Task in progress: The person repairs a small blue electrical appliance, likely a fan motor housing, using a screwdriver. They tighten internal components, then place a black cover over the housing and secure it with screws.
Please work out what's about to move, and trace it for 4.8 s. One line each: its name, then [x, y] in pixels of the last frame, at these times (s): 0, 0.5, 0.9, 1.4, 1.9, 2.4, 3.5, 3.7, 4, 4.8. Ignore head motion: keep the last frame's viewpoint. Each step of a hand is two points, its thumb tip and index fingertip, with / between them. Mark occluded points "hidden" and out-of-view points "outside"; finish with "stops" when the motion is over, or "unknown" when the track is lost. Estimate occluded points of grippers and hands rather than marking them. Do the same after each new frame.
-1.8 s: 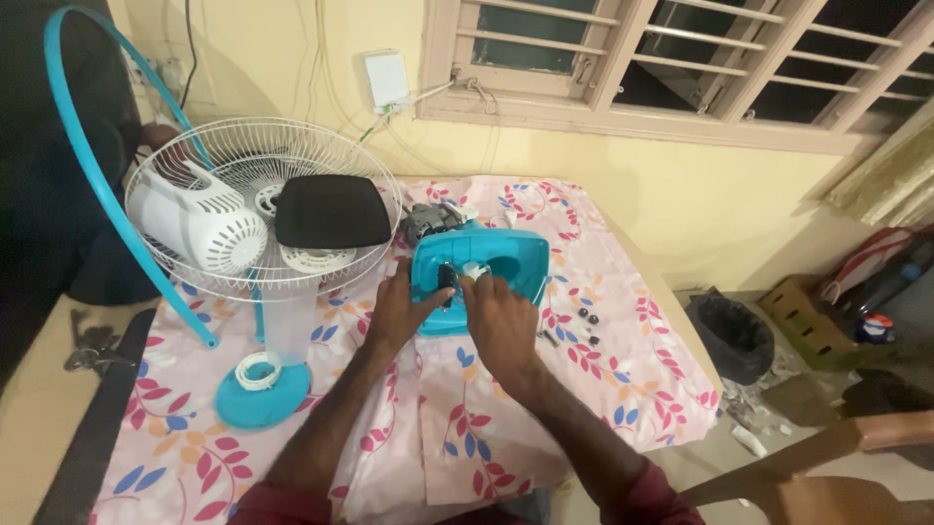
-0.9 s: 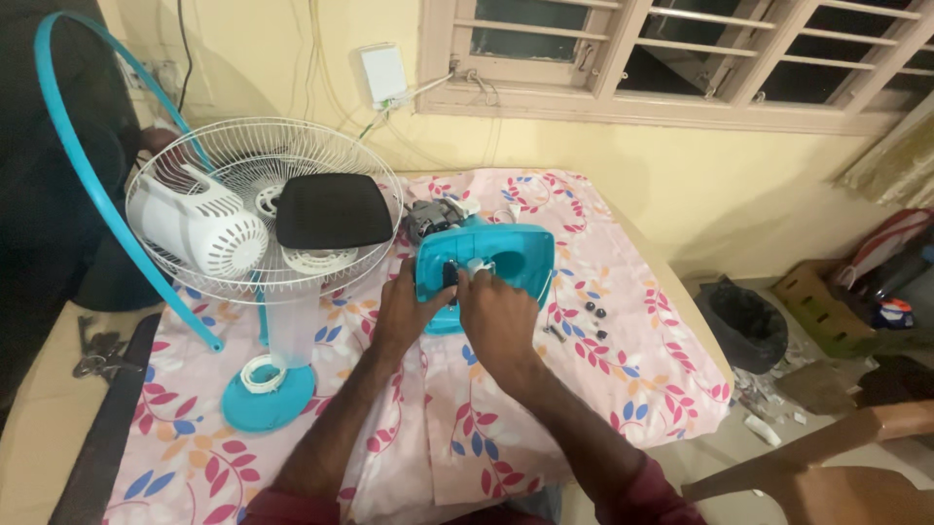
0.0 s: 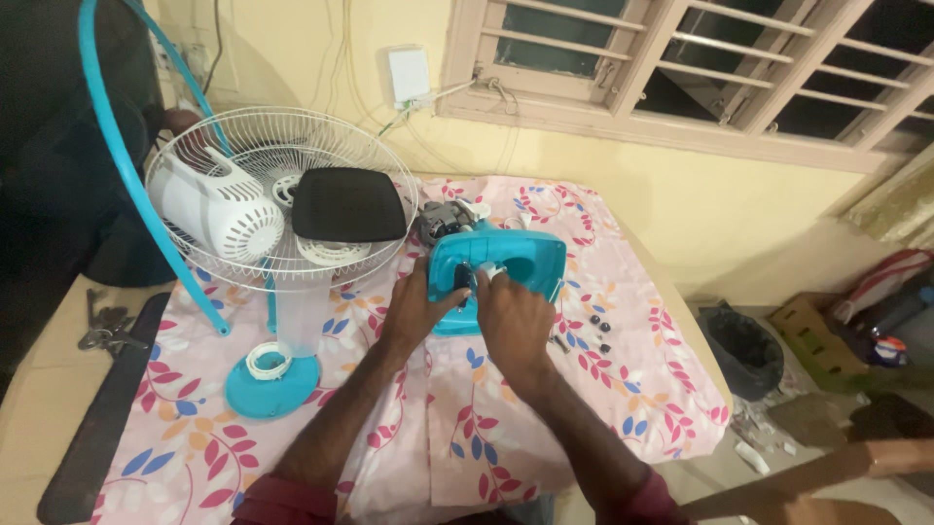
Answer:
yellow-handled screwdriver: [484, 322] [482, 343] stops
right hand: [479, 275]/[496, 298] [484, 341]/[493, 343] [481, 350]/[490, 347] [477, 350]/[490, 344] [477, 346]/[488, 355] [481, 351]/[493, 337] [478, 356]/[486, 351] [481, 348]/[489, 339] [479, 353]/[491, 346] [479, 350]/[486, 346]

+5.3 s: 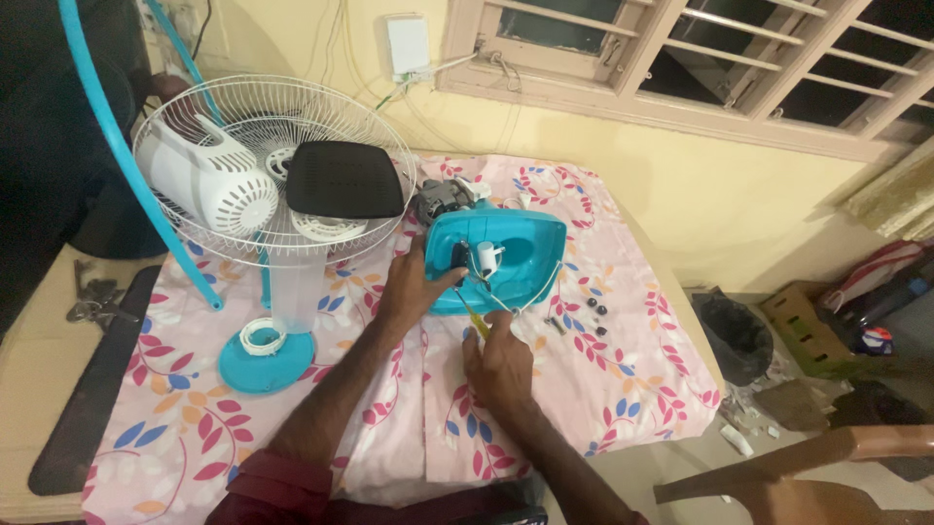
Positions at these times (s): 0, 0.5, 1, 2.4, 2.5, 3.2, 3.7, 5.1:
right hand: [472, 332]/[489, 321] [476, 325]/[485, 326] [475, 330]/[486, 320] [478, 328]/[487, 321] [477, 328]/[487, 321] [476, 326]/[482, 321] [470, 313]/[481, 328] [469, 325]/[480, 317]

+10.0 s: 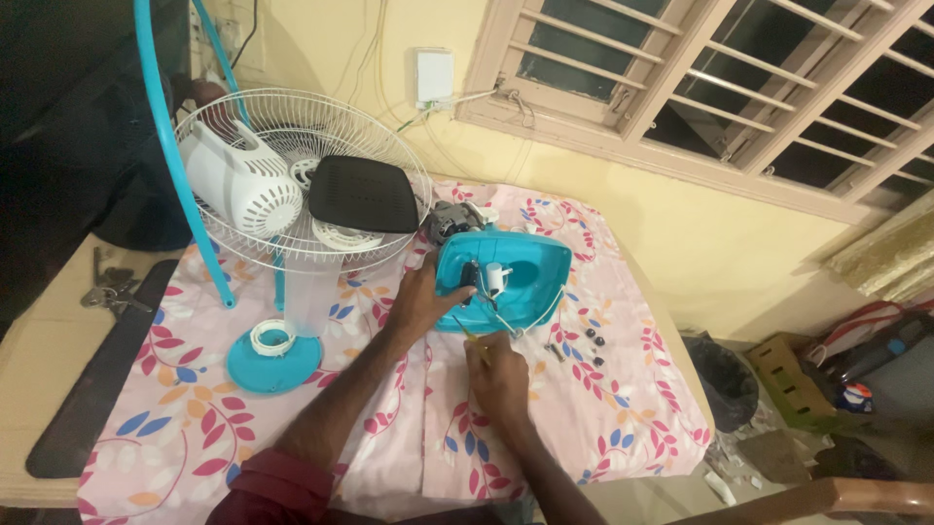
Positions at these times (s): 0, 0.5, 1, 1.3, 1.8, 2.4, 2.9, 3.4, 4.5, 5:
yellow-handled screwdriver: [473, 340] [483, 336] [482, 336] [480, 333] [479, 330] [475, 327] [476, 328] [482, 327] [500, 297] [493, 286]
right hand: [472, 345]/[486, 345] [482, 339]/[495, 336] [479, 340]/[492, 338] [476, 338]/[490, 336] [477, 337]/[487, 339] [472, 332]/[483, 341] [478, 325]/[469, 339] [488, 325]/[475, 339] [491, 285]/[495, 281] [482, 288]/[488, 291]

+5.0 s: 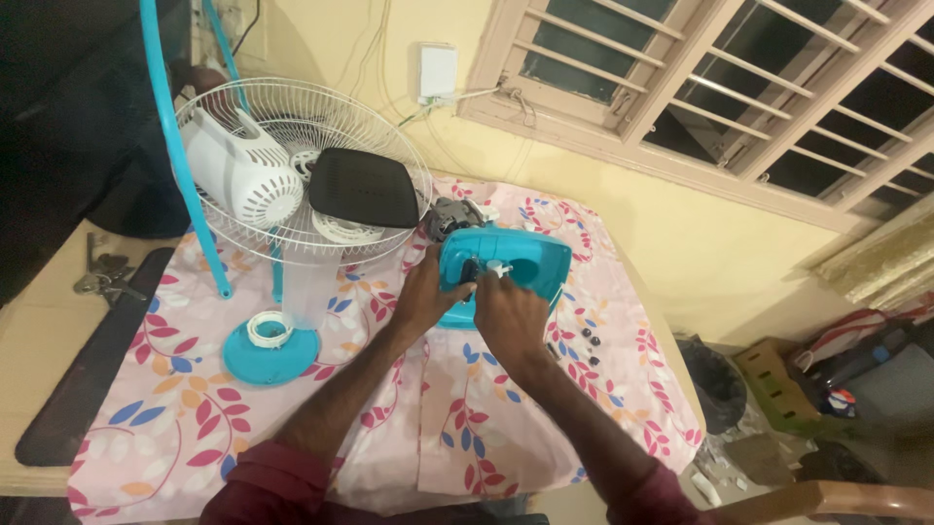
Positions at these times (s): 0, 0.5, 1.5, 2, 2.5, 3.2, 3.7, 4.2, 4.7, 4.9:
right hand: [482, 284]/[488, 287] [487, 265]/[494, 289] [480, 278]/[483, 281] [495, 270]/[478, 283] [496, 271]/[483, 276] [481, 284]/[486, 281] [490, 264]/[484, 280] [487, 271]/[480, 272] [489, 281]/[495, 283] [493, 279]/[497, 276]

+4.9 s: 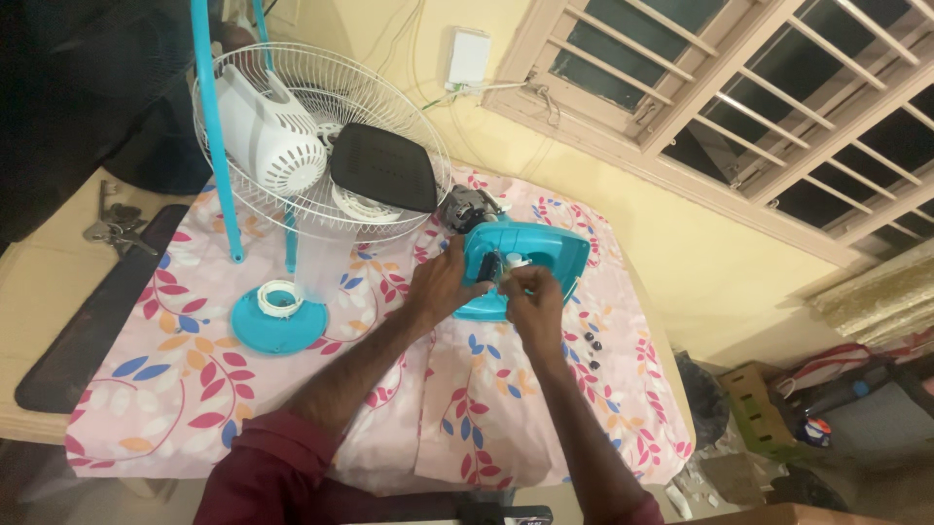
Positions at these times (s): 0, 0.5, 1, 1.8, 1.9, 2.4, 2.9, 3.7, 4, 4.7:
yellow-handled screwdriver: [508, 277] [507, 272] [507, 266] [547, 307] [560, 288] [556, 281] [553, 285] [542, 295] [555, 307] hidden
left hand: [489, 288]/[460, 241] [488, 288]/[461, 243] [489, 286]/[459, 244] [484, 273]/[473, 239] [485, 273]/[478, 250] [475, 280]/[464, 251] [488, 294]/[478, 252] [483, 290]/[475, 256] [483, 292]/[474, 260] [478, 292]/[473, 263]
right hand: [510, 277]/[514, 275] [504, 270]/[507, 274] [511, 261]/[500, 273] [555, 296]/[541, 297] [568, 288]/[553, 289] [559, 283]/[548, 284] [554, 287]/[542, 286] [527, 288]/[537, 272] [545, 289]/[548, 280] [497, 349]/[503, 347]

